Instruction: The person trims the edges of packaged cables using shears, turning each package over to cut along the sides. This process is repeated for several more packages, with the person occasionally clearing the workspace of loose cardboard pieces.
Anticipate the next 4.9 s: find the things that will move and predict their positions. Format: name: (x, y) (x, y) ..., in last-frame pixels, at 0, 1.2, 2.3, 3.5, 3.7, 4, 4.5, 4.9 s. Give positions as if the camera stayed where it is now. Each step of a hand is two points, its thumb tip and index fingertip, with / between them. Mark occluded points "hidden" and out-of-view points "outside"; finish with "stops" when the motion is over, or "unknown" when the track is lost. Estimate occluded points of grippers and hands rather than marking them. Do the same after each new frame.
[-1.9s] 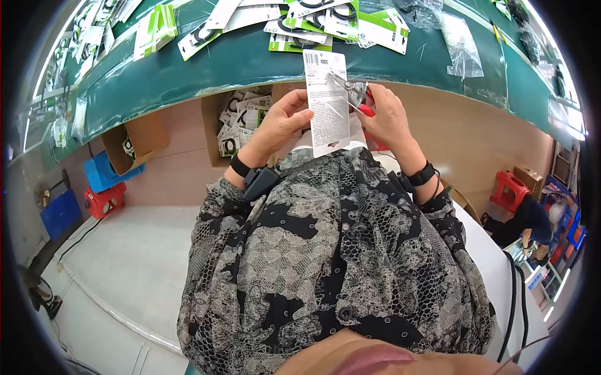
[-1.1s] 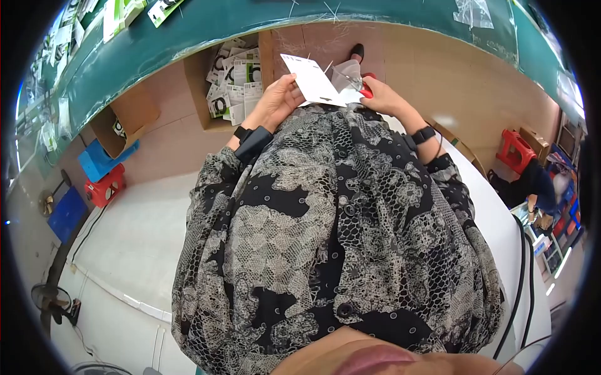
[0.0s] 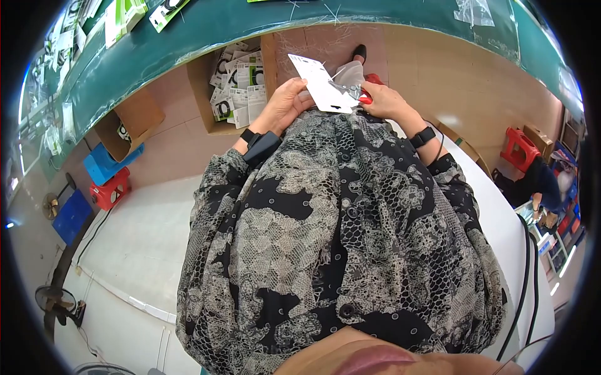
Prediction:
red-handled metal shears: (353, 92) (363, 62) (355, 54) (351, 35) (361, 54) (379, 68) (420, 84) (408, 55)
green and white cable package: (321, 84) (295, 48) (295, 64) (248, 89) (231, 108) hidden hidden hidden
left hand: (305, 79)/(313, 77) (302, 74)/(296, 59) (293, 90)/(308, 79) (260, 109)/(261, 94) (244, 115)/(240, 103) (283, 23)/(281, 11) outside outside
right hand: (362, 102)/(365, 93) (356, 78)/(358, 66) (379, 52)/(370, 39) (348, 51)/(354, 41) (354, 66)/(362, 58) (373, 78)/(379, 72) (411, 89)/(416, 85) (400, 64)/(405, 51)

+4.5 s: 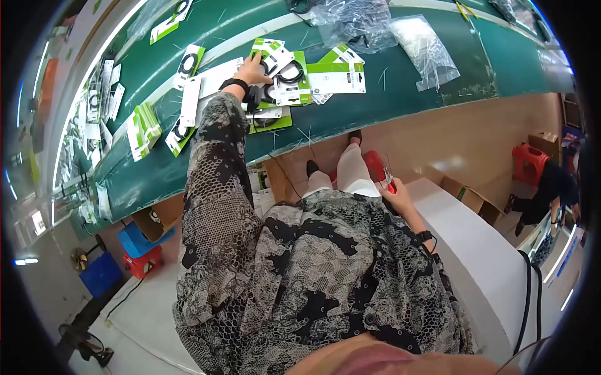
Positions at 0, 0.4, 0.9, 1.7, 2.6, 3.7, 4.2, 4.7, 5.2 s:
red-handled metal shears: (389, 180) (368, 166) (306, 194) (317, 204) (318, 201) (316, 210) (328, 207) (326, 199) (314, 199)
green and white cable package: (271, 61) (255, 84) (234, 195) (271, 196) (287, 202) (288, 200) (294, 194) (274, 187) (274, 188)
left hand: (269, 80)/(259, 50) (264, 101)/(248, 78) (222, 211)/(248, 165) (275, 208)/(266, 181) (293, 217)/(281, 188) (294, 212)/(281, 186) (286, 203)/(289, 190) (273, 196)/(271, 185) (271, 194)/(270, 183)
right hand: (380, 189)/(387, 181) (360, 178)/(366, 161) (316, 203)/(309, 182) (321, 213)/(319, 200) (318, 212)/(321, 200) (318, 222)/(320, 209) (322, 218)/(322, 215) (329, 208)/(330, 194) (328, 204)/(323, 193)

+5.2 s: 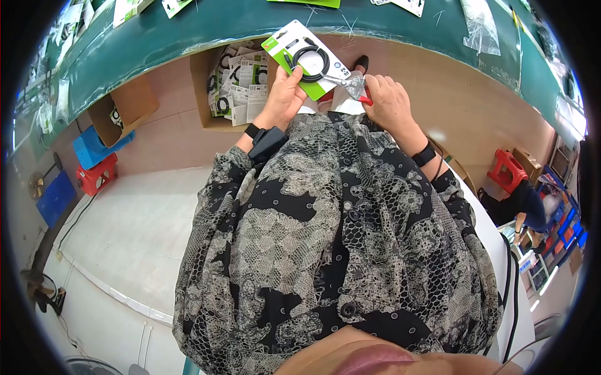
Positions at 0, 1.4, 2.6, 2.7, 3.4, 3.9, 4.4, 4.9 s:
red-handled metal shears: (353, 86) (365, 73) (349, 83) (347, 83) (364, 70) (414, 78) (427, 89) (400, 68)
green and white cable package: (305, 60) (305, 51) (251, 36) (249, 38) (221, 91) hidden hidden hidden
green and white cable package: hidden hidden outside outside outside outside outside (339, 46)
left hand: (300, 65)/(299, 54) (298, 61)/(297, 47) (256, 34)/(279, 26) (253, 36)/(276, 28) (224, 96)/(230, 94) outside outside (337, 16)/(350, 15)
right hand: (367, 98)/(368, 82) (356, 87)/(360, 73) (348, 99)/(352, 81) (346, 100)/(350, 81) (361, 88)/(363, 69) (409, 89)/(413, 76) (421, 98)/(426, 86) (398, 82)/(405, 62)

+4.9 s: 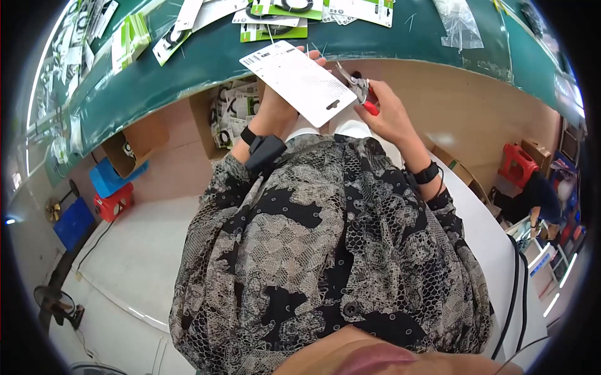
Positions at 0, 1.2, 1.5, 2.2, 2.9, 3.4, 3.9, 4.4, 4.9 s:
red-handled metal shears: (361, 91) (338, 106) (337, 111) (327, 120) (330, 128) (330, 128) (330, 129) (343, 114) (322, 95)
green and white cable package: (298, 82) (300, 100) (300, 102) (306, 109) (294, 111) (293, 110) (295, 110) (298, 101) (285, 91)
left hand: (287, 56)/(303, 50) (306, 93)/(282, 71) (305, 97)/(285, 75) (303, 102)/(292, 88) (292, 103)/(279, 94) (289, 102)/(279, 94) (289, 100)/(278, 92) (285, 102)/(281, 91) (283, 104)/(281, 88)
right hand: (360, 106)/(366, 84) (344, 119)/(343, 101) (343, 125)/(340, 103) (329, 130)/(330, 117) (337, 143)/(335, 122) (338, 143)/(336, 123) (337, 143)/(334, 127) (344, 126)/(346, 117) (329, 110)/(336, 89)

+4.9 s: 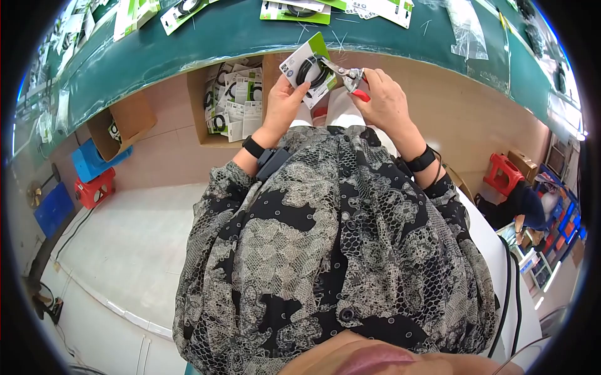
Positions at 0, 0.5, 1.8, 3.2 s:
red-handled metal shears: (349, 79) (351, 82) (334, 69) (375, 90)
green and white cable package: (309, 70) (314, 65) (244, 91) hidden
green and white cable package: hidden hidden outside (340, 73)
left hand: (308, 83)/(306, 67) (302, 81)/(308, 63) (242, 105)/(240, 91) (313, 53)/(327, 50)
right hand: (354, 94)/(364, 74) (361, 95)/(365, 76) (321, 79)/(323, 77) (379, 104)/(387, 85)

